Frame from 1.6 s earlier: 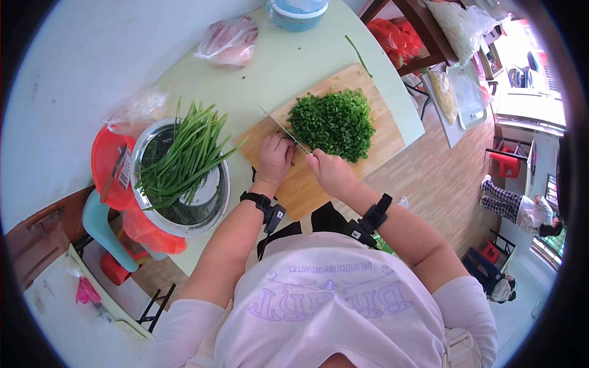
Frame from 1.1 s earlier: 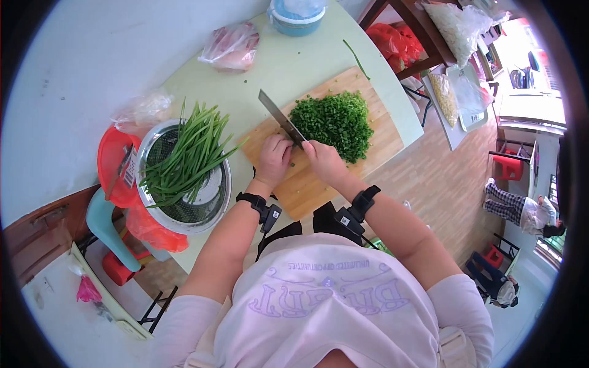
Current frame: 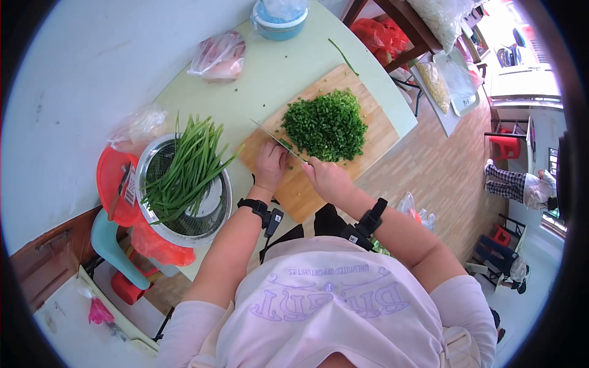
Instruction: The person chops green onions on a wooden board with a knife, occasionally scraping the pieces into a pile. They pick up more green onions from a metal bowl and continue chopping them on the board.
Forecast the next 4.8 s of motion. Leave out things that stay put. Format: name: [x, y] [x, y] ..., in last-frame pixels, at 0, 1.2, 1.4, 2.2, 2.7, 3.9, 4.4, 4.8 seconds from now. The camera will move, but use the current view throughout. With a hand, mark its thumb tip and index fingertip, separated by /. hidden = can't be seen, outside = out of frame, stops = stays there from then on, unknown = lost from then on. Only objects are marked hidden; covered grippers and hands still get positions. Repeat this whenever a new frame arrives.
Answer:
steel cleaver: [280, 142] [285, 144] [291, 136] [291, 139] [292, 133] [276, 137] [283, 143] [280, 148]
right hand: [302, 166]/[312, 168] [308, 168]/[318, 172] [314, 165]/[319, 166] [310, 167]/[310, 174] [313, 162]/[314, 169] [297, 161]/[306, 166] [306, 164]/[314, 170] [303, 174]/[315, 177]

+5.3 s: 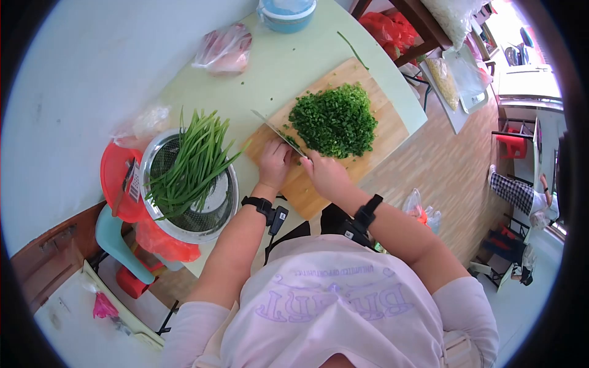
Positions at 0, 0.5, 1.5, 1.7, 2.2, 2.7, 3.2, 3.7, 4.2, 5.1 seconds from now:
steel cleaver: [279, 133] [295, 118] [286, 136] [285, 136] [277, 126] [287, 131] [284, 138] [273, 124] [281, 137] [288, 123]
right hand: [302, 160]/[312, 164] [315, 144]/[319, 152] [310, 160]/[321, 163] [307, 161]/[319, 164] [298, 149]/[309, 154] [313, 159]/[319, 162] [307, 163]/[317, 165] [296, 149]/[306, 155] [308, 163]/[314, 162] [311, 152]/[316, 155]

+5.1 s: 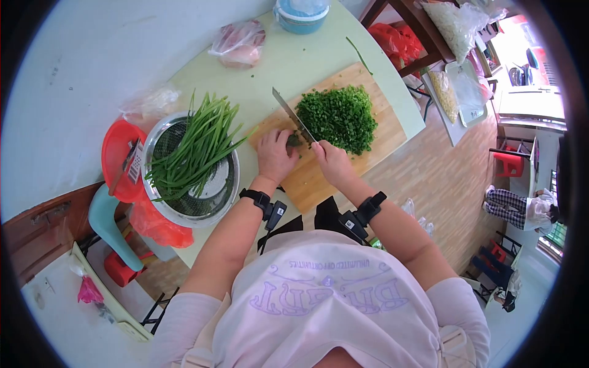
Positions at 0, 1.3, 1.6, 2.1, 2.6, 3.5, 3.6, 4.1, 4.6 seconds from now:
steel cleaver: [294, 116] [281, 131] [277, 120] [290, 110] [290, 114] [288, 114] [289, 115] [284, 107] [286, 115]
short bunch of green onion ends: [293, 140] [283, 137] [285, 136] [293, 129] stops
left hand: [294, 148]/[289, 134] [287, 142]/[286, 137] [288, 143]/[285, 141] [295, 134]/[294, 132] [298, 134]/[296, 132] [297, 135]/[295, 133] stops
right hand: [313, 144]/[317, 149] [301, 159]/[313, 162] [295, 147]/[304, 151] [313, 136]/[317, 141] [314, 139]/[318, 143] [313, 139]/[317, 144] [312, 141]/[317, 145] [307, 133]/[312, 138] [309, 140]/[315, 146]

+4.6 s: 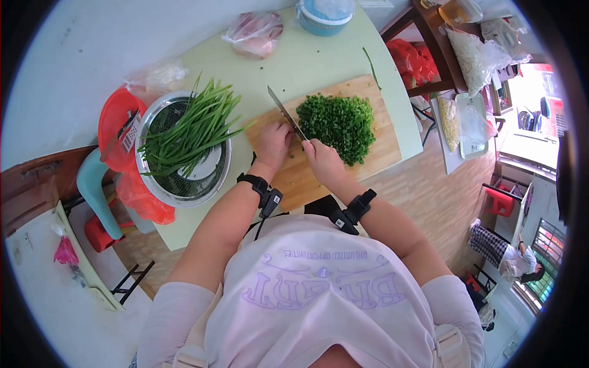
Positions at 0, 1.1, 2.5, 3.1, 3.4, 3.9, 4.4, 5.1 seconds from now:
steel cleaver: [287, 114] [284, 113] [276, 108] [278, 115] [269, 105] [294, 108] [284, 113] [279, 108]
right hand: [304, 143]/[309, 149] [302, 142]/[306, 148] [293, 135]/[297, 139] [295, 142]/[299, 147] [286, 133]/[292, 138] [309, 137]/[312, 143] [301, 143]/[304, 149] [296, 138]/[300, 143]

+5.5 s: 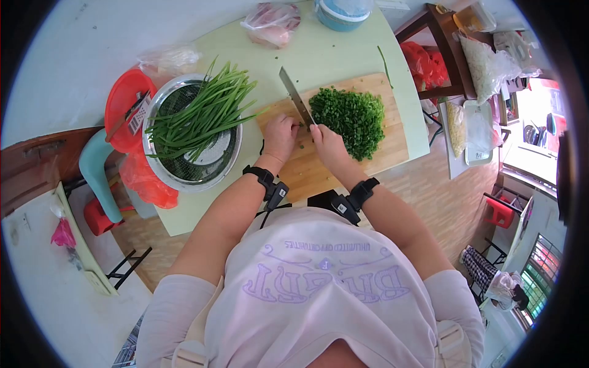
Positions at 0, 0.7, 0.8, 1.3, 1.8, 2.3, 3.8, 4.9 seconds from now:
steel cleaver: [296, 98] [295, 96] [295, 99] [289, 97] [321, 103] [316, 142] [370, 155] [365, 106]
left hand: [296, 127]/[295, 125] [295, 127]/[293, 125] [295, 127]/[293, 125] [295, 127]/[294, 125] [309, 127]/[312, 125] [311, 167]/[324, 162] [363, 163]/[367, 145] [378, 165]/[387, 137]
right hand: [312, 127]/[313, 132] [311, 123]/[313, 132] [310, 128]/[313, 135] [306, 124]/[309, 131] [339, 136]/[341, 139] [339, 172]/[353, 161] [388, 169]/[397, 156] [396, 120]/[390, 133]

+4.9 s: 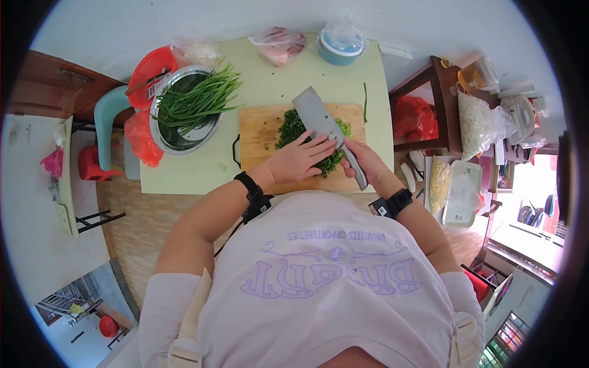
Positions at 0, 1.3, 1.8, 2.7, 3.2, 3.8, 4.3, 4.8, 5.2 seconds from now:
steel cleaver: [319, 119] [322, 117] [320, 114] [313, 113] [312, 114] [310, 109] [314, 108] [308, 108] [313, 112]
bunch of long green onions: [199, 102] [199, 102] [199, 98] [196, 106] [200, 107] [196, 95] [196, 106] [170, 101] [183, 85]
left hand: [320, 173]/[333, 149] [270, 144]/[274, 136] [214, 114]/[211, 94] [217, 124]/[212, 90] [228, 116]/[224, 96] [205, 95]/[201, 89] [223, 110]/[219, 99] [175, 88]/[175, 84] [190, 71]/[184, 68]
right hand: [346, 137]/[339, 149] [343, 143]/[343, 150] [328, 146]/[328, 152] [321, 146]/[320, 151] [321, 147]/[319, 152] [319, 140]/[318, 146] [322, 141]/[321, 145] [317, 139]/[318, 144] [322, 145]/[322, 150]

